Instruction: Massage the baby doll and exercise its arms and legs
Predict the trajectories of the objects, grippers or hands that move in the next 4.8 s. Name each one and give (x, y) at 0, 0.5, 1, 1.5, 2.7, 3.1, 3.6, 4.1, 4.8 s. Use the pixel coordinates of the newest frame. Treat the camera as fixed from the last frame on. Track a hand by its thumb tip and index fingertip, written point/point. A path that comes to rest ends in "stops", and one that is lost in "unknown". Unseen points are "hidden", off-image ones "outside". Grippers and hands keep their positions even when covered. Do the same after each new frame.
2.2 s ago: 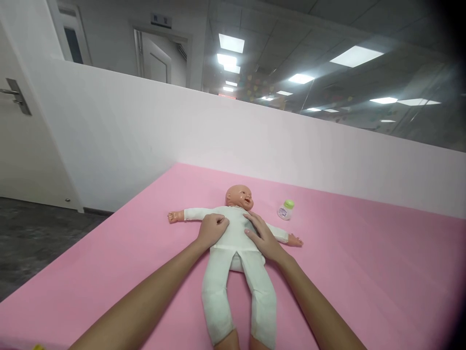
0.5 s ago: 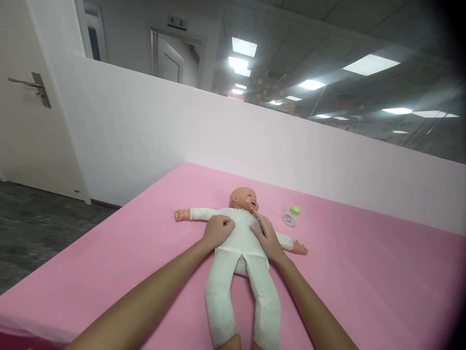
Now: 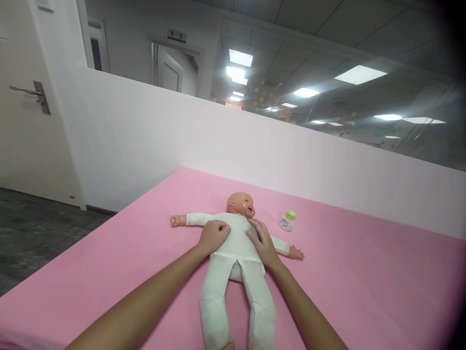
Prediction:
left hand: (226, 228)/(218, 233) (226, 228)/(218, 233) (227, 228)/(218, 233) (226, 228)/(218, 233) (227, 228)/(218, 232) (229, 227)/(224, 232) (237, 233)/(240, 228) (222, 225)/(220, 227) (221, 218)/(216, 218)
right hand: (249, 231)/(248, 220) (248, 234)/(246, 221) (247, 238)/(245, 221) (247, 235)/(245, 221) (247, 236)/(244, 221) (247, 236)/(244, 222) (247, 236)/(242, 223) (255, 232)/(256, 221) (266, 226)/(262, 234)

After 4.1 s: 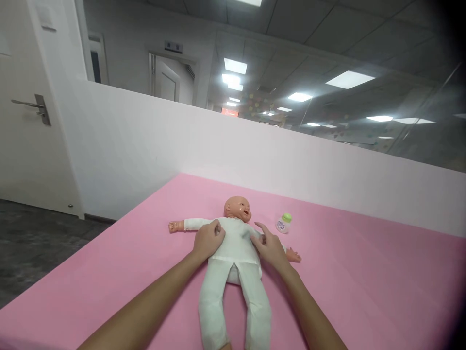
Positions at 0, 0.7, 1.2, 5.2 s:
left hand: (220, 230)/(219, 232) (219, 223)/(214, 223) (213, 213)/(209, 215) (202, 196)/(208, 195)
right hand: (252, 236)/(254, 225) (263, 230)/(260, 238) (272, 228)/(276, 231) (271, 224)/(269, 224)

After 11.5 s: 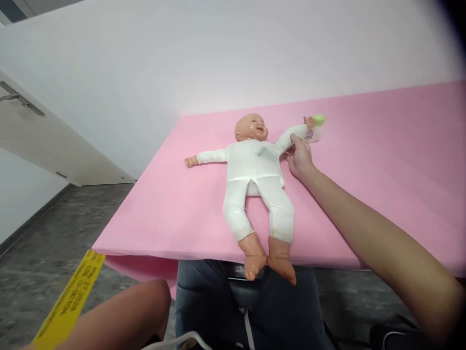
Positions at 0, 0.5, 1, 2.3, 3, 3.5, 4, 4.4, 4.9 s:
right hand: (291, 132)/(291, 136) (287, 135)/(287, 137) (283, 138)/(285, 137) (266, 151)/(263, 141) (266, 158)/(259, 147) (271, 147)/(272, 137) (270, 148)/(269, 141) stops

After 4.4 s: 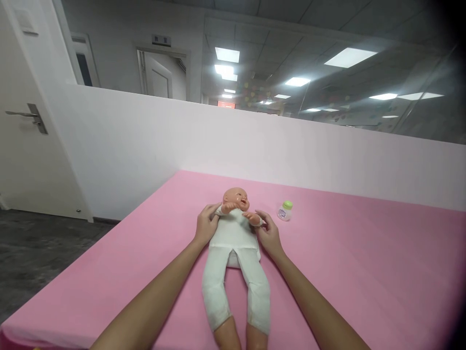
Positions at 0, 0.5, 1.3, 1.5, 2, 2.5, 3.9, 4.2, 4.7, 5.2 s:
left hand: (217, 214)/(223, 204) (217, 213)/(219, 208) (218, 216)/(222, 210) (217, 214)/(219, 207) (218, 215)/(223, 208) (217, 214)/(220, 209) (212, 206)/(212, 202) (219, 212)/(221, 206) stops

